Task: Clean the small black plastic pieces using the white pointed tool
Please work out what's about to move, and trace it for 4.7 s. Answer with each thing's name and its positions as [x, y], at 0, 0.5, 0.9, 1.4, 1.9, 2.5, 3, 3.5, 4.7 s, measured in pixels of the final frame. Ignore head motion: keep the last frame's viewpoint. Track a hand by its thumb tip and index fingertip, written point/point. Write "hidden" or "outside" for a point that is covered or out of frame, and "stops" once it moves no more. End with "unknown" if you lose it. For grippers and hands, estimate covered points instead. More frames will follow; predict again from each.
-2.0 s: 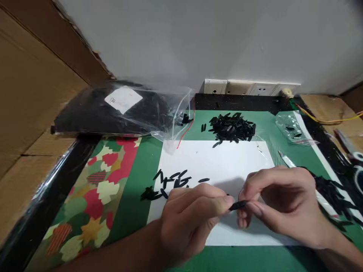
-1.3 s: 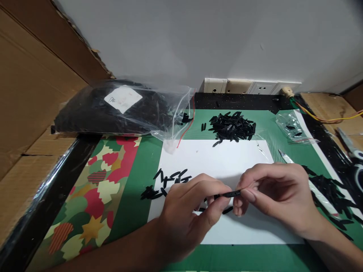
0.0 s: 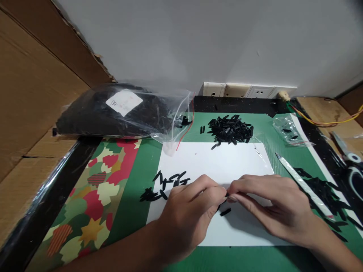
small black plastic piece: [227, 195] [227, 191] [231, 203] stops
small black plastic piece: [214, 147] [214, 147] [210, 147] [222, 163] [222, 189] [224, 183] [224, 182] [228, 184] [231, 192]
left hand: [214, 196]/[228, 201] [218, 192]/[223, 201] [223, 198]/[225, 208] [225, 206]/[231, 210] [217, 188]/[221, 196] [214, 181]/[217, 192] [213, 181]/[218, 192] [217, 181]/[220, 188] [224, 191]/[224, 195]
right hand: [234, 196]/[228, 201] [234, 185]/[229, 189] [223, 158]/[211, 146] [231, 160]/[221, 149] [231, 186]/[233, 176] [230, 186]/[228, 184] [231, 185]/[227, 186] [230, 187]/[229, 185] [233, 199]/[233, 191]

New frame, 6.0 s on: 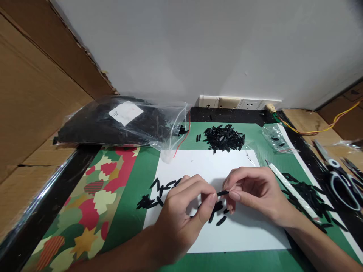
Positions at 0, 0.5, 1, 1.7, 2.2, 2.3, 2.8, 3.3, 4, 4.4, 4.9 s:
small black plastic piece: [222, 193] hidden hidden [220, 226] stops
small black plastic piece: hidden hidden [237, 147] [217, 178] [219, 185] [219, 184] [217, 184] [218, 186] [220, 187] stops
left hand: [209, 196]/[213, 208] [207, 215]/[211, 226] [211, 218]/[219, 227] [206, 182]/[211, 178] [208, 184]/[214, 189] [208, 183]/[213, 189] [208, 183]/[211, 194] [207, 184]/[210, 198] [208, 186]/[213, 193] [210, 187]/[217, 188] [211, 189]/[218, 190]
right hand: [229, 197]/[227, 194] [232, 155]/[226, 151] [232, 147]/[229, 150] [216, 191]/[220, 181] [223, 190]/[222, 183] [222, 189]/[222, 186] [219, 185]/[220, 189] [220, 187]/[221, 192] [221, 193]/[222, 191] [223, 200]/[225, 188] [224, 200]/[227, 188]

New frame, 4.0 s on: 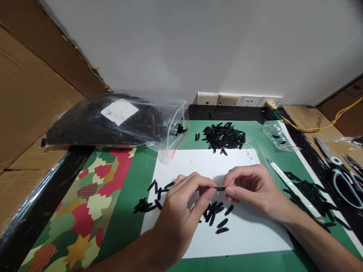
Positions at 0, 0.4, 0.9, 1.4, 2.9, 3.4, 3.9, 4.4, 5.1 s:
small black plastic piece: [221, 189] [221, 188] [222, 188] [222, 189] [223, 195] [223, 197] [223, 197] [221, 200] [286, 135]
left hand: [208, 188]/[214, 195] [211, 189]/[218, 191] [211, 191]/[219, 192] [212, 191]/[219, 194] [214, 194]/[225, 190] [215, 194]/[221, 196] [212, 194]/[219, 197] [214, 195]/[219, 202] [208, 190]/[213, 196]
right hand: [222, 195]/[224, 193] [225, 203]/[227, 191] [226, 203]/[228, 190] [225, 202]/[228, 192] [225, 192]/[228, 194] [226, 193]/[228, 195] [243, 174]/[245, 178] [225, 207]/[228, 201] [287, 137]/[286, 138]

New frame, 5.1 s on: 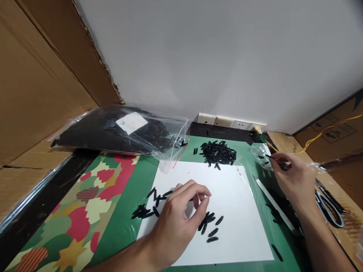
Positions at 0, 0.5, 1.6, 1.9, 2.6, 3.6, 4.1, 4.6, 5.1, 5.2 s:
small black plastic piece: [269, 156] [254, 162] [252, 164] stops
small black plastic piece: hidden hidden [225, 177] [214, 203] [217, 198] [218, 200] [219, 200] [217, 200] [215, 196] [215, 197]
left hand: [206, 197]/[210, 204] [202, 195]/[208, 202] [202, 199]/[209, 205] [207, 201]/[211, 207] [208, 197]/[213, 206] [209, 198]/[213, 213] [212, 202]/[217, 208] [210, 200]/[211, 211] stops
right hand: [270, 158]/[270, 159] [258, 163]/[256, 165] [229, 179]/[229, 181] [216, 208]/[217, 201] [221, 203]/[222, 191] [220, 204]/[222, 205] [221, 203]/[223, 204] [263, 186]/[273, 193] [257, 188]/[260, 191] [255, 188]/[262, 193]

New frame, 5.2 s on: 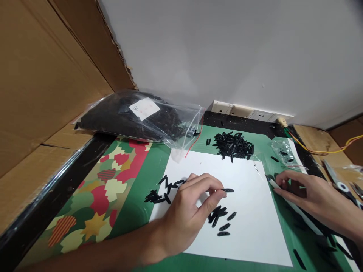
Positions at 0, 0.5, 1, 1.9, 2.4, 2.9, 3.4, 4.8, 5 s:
white pointed tool: [296, 206] [328, 212] [312, 201] [285, 225] [289, 209] [287, 213] [291, 219] [265, 232] [260, 232]
small black plastic piece: [228, 190] [218, 210] [225, 201] [232, 208] [224, 199] [222, 190] [219, 195] [223, 191] [222, 190]
left hand: [222, 190]/[223, 202] [223, 215]/[221, 229] [221, 199]/[226, 210] [231, 216]/[234, 224] [223, 204]/[224, 215] [219, 194]/[227, 204] [217, 198]/[230, 198] [216, 190]/[222, 198] [217, 190]/[219, 196]
right hand: [273, 186]/[280, 191] [310, 179]/[310, 184] [268, 178]/[259, 179] [236, 208]/[232, 211] [249, 186]/[239, 178] [244, 188]/[244, 183] [243, 195]/[247, 202] [241, 223]/[234, 224] [239, 216]/[226, 207]

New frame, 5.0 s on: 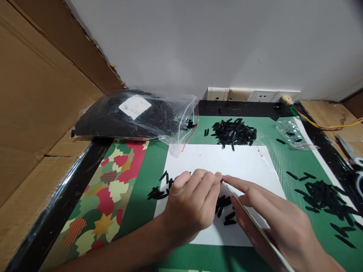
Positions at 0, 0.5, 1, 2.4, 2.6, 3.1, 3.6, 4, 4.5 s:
white pointed tool: [258, 227] [245, 229] [267, 212] [264, 226] [265, 227] [256, 227] [270, 228] [267, 226] [272, 226]
small black plastic piece: [221, 181] [222, 179] [218, 179] [218, 180] [218, 182] [221, 184] [222, 188] [221, 186] [221, 185]
left hand: [216, 181]/[220, 188] [216, 181]/[221, 184] [211, 185]/[221, 190] [212, 181]/[218, 191] [215, 182]/[218, 193] [219, 187]/[225, 194] [217, 189]/[222, 195] [216, 187]/[224, 196] [216, 186]/[223, 196]
right hand: [240, 207]/[225, 198] [236, 206]/[228, 210] [239, 190]/[245, 200] [238, 206]/[238, 214] [238, 205]/[234, 213] [243, 204]/[234, 210] [247, 210]/[249, 222] [245, 214]/[245, 228] [243, 212]/[253, 226]

